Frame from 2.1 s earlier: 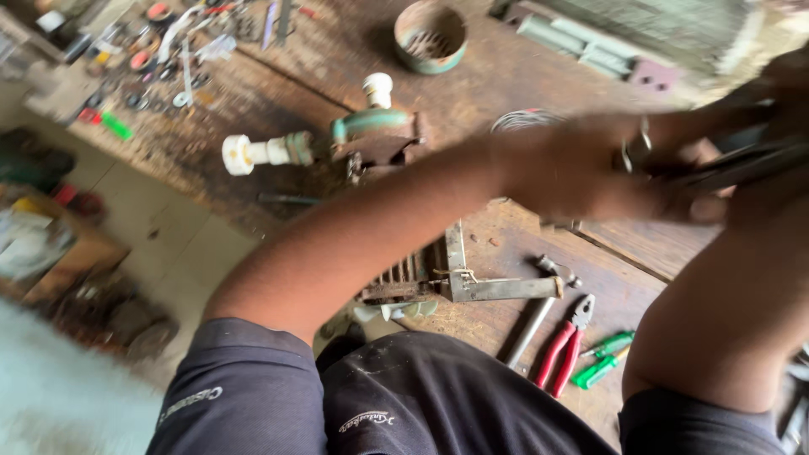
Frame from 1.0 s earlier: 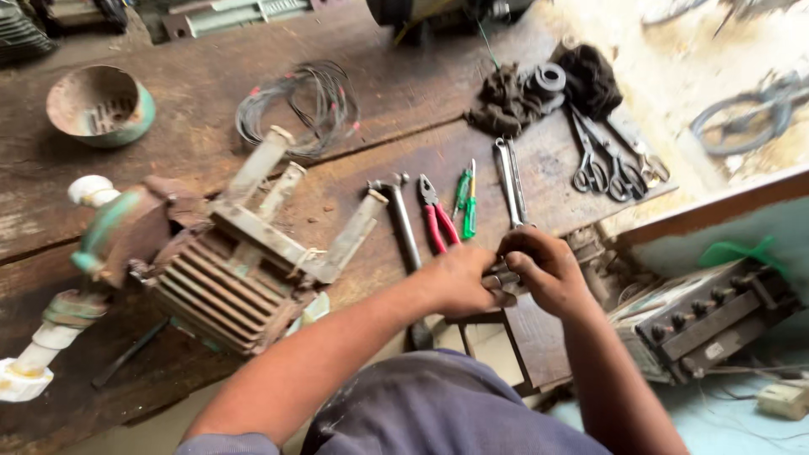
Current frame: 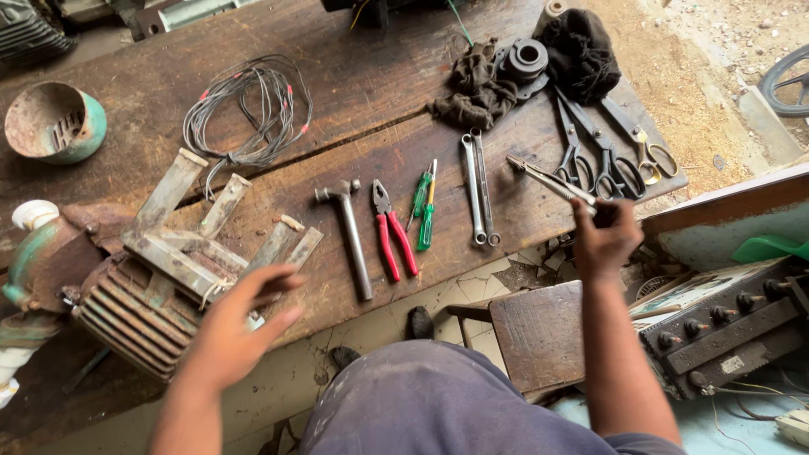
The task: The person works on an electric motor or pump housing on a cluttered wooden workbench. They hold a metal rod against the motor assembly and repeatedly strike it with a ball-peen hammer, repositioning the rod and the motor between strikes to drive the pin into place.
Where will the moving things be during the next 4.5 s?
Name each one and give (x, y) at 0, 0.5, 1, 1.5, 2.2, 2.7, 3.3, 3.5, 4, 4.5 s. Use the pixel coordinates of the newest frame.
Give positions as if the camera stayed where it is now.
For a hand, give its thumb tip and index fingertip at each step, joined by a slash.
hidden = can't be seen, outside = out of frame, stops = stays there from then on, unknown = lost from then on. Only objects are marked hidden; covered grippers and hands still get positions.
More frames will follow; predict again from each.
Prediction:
silver locking pliers: (559, 185) (514, 177) stops
ball-peen hammer: (350, 233) (350, 233) (350, 233) (350, 233) (350, 233) (350, 233) (350, 233) (350, 220) (367, 235) (376, 333)
dark metal rod: (86, 369) (86, 369) (86, 369) (86, 369) (86, 369) (86, 369) (101, 371) (69, 407) outside outside
left hand: (299, 313)/(293, 269) (201, 368)/(196, 337) (135, 385)/(138, 358) (96, 352)/(100, 332) (134, 383)/(113, 372) (105, 375)/(87, 373) (101, 374)/(122, 376) (64, 423)/(92, 413) outside outside
right hand: (571, 194)/(592, 199) (509, 217)/(529, 206) (415, 211)/(430, 195) (349, 261)/(370, 237) (363, 255)/(383, 241) (368, 248)/(389, 234) (365, 239)/(381, 224) (340, 241)/(357, 208) (351, 239)/(358, 225) (366, 326)/(380, 312)

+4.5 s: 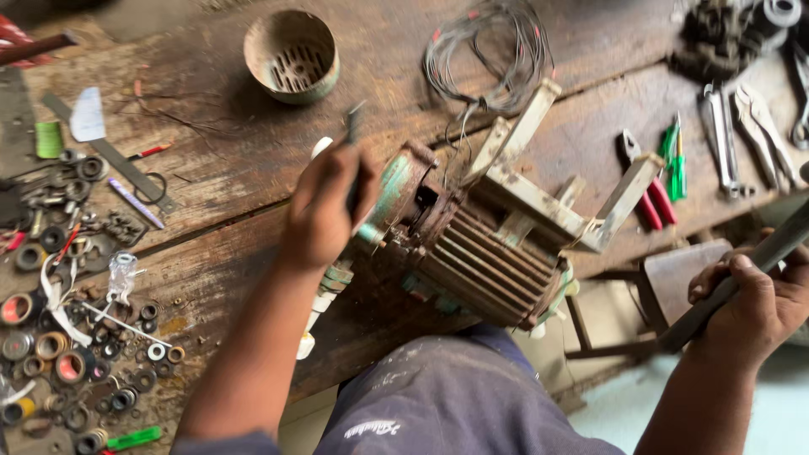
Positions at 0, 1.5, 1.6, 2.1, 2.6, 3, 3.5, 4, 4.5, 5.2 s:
ball-peen hammer: (746, 272) (567, 154) (569, 157) (571, 156) (570, 153) (568, 151) (573, 147) (627, 120) (642, 45) (595, 28)
dark metal rod: (353, 158) (506, 123) (505, 127) (506, 116) (500, 114) (501, 113) (501, 121) (492, 123) (491, 112) (487, 115)
left hand: (336, 162)/(375, 181) (502, 148)/(499, 151) (501, 151)/(496, 155) (499, 142)/(499, 148) (495, 137)/(499, 144) (495, 136)/(501, 142) (495, 146)/(486, 150) (484, 146)/(481, 140) (493, 138)/(487, 136) (491, 138)/(485, 143)
right hand: (735, 266)/(759, 251) (556, 170)/(570, 147) (558, 168)/(571, 146) (560, 166)/(575, 143) (559, 165)/(575, 143) (559, 166)/(573, 142) (563, 164)/(580, 140) (621, 150)/(613, 139) (632, 57)/(630, 82) (596, 54)/(605, 75)

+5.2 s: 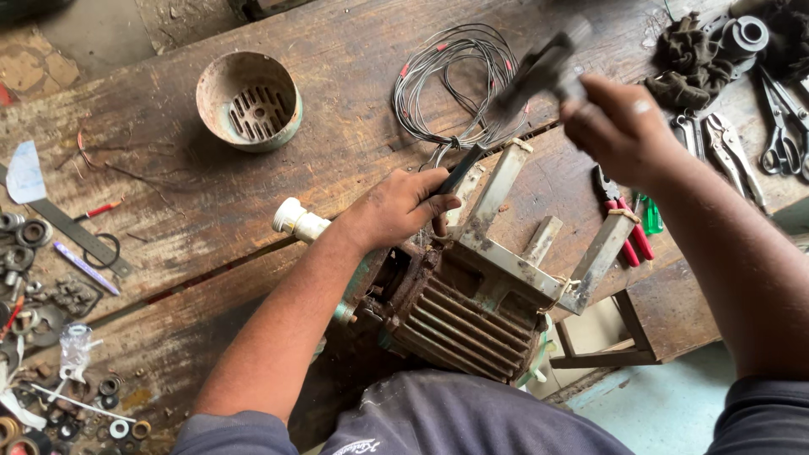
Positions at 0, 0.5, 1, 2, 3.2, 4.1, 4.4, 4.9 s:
ball-peen hammer: (562, 82) (547, 100) (519, 142) (593, 140) (562, 131) (738, 88) (555, 140) (712, 109)
dark metal rod: (455, 177) (457, 174) (441, 191) (449, 174) (457, 191) (456, 187) (460, 184) (451, 186)
left hand: (460, 199)/(455, 198) (459, 198)/(449, 199) (453, 210)/(453, 188) (457, 199)/(448, 207) (457, 213)/(448, 210) (455, 211)/(447, 215) (457, 210)/(444, 218) (445, 213)/(440, 220)
right hand: (565, 110)/(575, 129) (554, 124)/(561, 140) (555, 164)/(559, 158) (592, 160)/(587, 166) (575, 139)/(583, 155) (775, 67)/(717, 84) (580, 139)/(581, 162) (714, 79)/(688, 112)

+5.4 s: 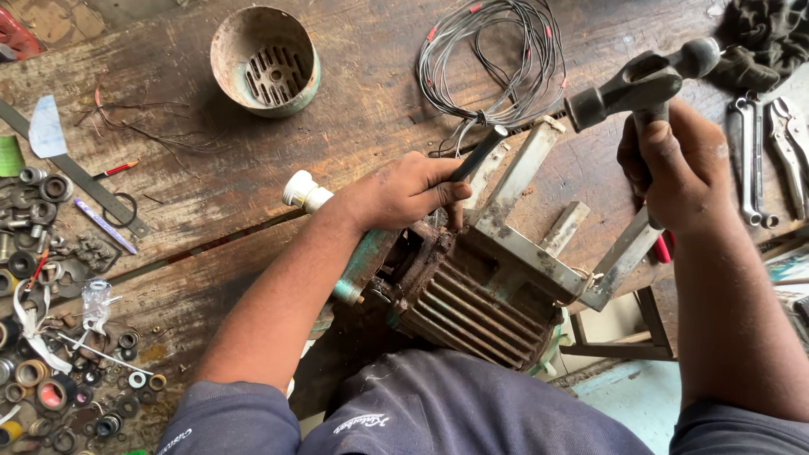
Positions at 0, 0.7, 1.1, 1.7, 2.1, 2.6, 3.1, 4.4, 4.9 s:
ball-peen hammer: (650, 111) (626, 105) (796, 60) (789, 41) (659, 70) (583, 135) (663, 125) (744, 54) (628, 125)
dark metal rod: (473, 159) (481, 168) (484, 169) (482, 161) (481, 160) (477, 154) (472, 148) (486, 174) (479, 169)
left hand: (470, 190)/(478, 186) (475, 198)/(467, 200) (472, 202)/(466, 200) (473, 195)/(465, 200) (474, 194)/(468, 196) (446, 219)/(460, 209) (467, 186)/(461, 193) (470, 204)/(463, 205) (470, 202)/(461, 207)
right hand: (657, 119)/(635, 152) (639, 122)/(626, 148) outside/(759, 92) (759, 58)/(712, 91) (663, 85)/(666, 118) (659, 141)/(646, 132) (668, 146)/(646, 161) (684, 93)/(664, 98) (656, 151)/(648, 151)

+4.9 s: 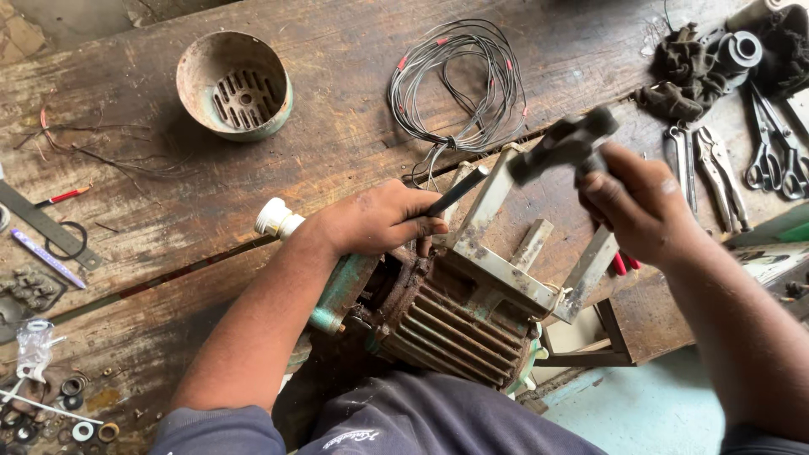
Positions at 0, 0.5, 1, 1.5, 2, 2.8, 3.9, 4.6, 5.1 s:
ball-peen hammer: (582, 154) (746, 153) (699, 124) (635, 188) (609, 250) (586, 195) (520, 143) (686, 42) (553, 124)
dark metal rod: (453, 195) (450, 195) (450, 196) (441, 177) (447, 180) (451, 186) (443, 191) stops
left hand: (446, 226)/(436, 230) (441, 227)/(432, 231) (443, 227)/(428, 231) (438, 214)/(428, 219) (446, 215)/(436, 219) (446, 219)/(434, 222) (437, 220)/(424, 217) (441, 220)/(430, 225) (439, 219)/(429, 224)
right hand: (606, 177)/(599, 177) (737, 137)/(702, 123) (657, 128)/(632, 141) (640, 215)/(617, 205) (613, 263)/(594, 272) (595, 218)/(583, 223) (600, 132)/(596, 125) (600, 96)/(580, 129) (586, 130)/(594, 147)

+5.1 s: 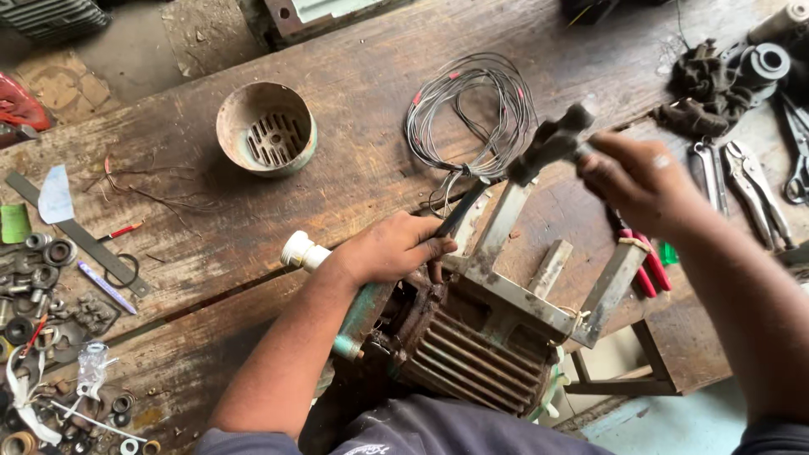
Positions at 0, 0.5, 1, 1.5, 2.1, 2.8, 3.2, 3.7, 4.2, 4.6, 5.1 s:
ball-peen hammer: (566, 149) (712, 90) (532, 146) (627, 208) (644, 260) (622, 245) (602, 226) (637, 81) (619, 103) (538, 144) (613, 115)
dark metal rod: (458, 212) (458, 213) (455, 216) (441, 203) (453, 205) (462, 212) (463, 211) (455, 218) (453, 219) (465, 231) (451, 218)
right hand: (600, 154)/(609, 169) (697, 95)/(669, 135) (601, 155)/(595, 153) (645, 215)/(619, 233) (654, 273)/(634, 284) (628, 259)/(612, 259) (612, 235)/(599, 240) (644, 100)/(627, 133) (630, 121)/(617, 153) (591, 136)/(583, 147) (622, 143)/(619, 142)

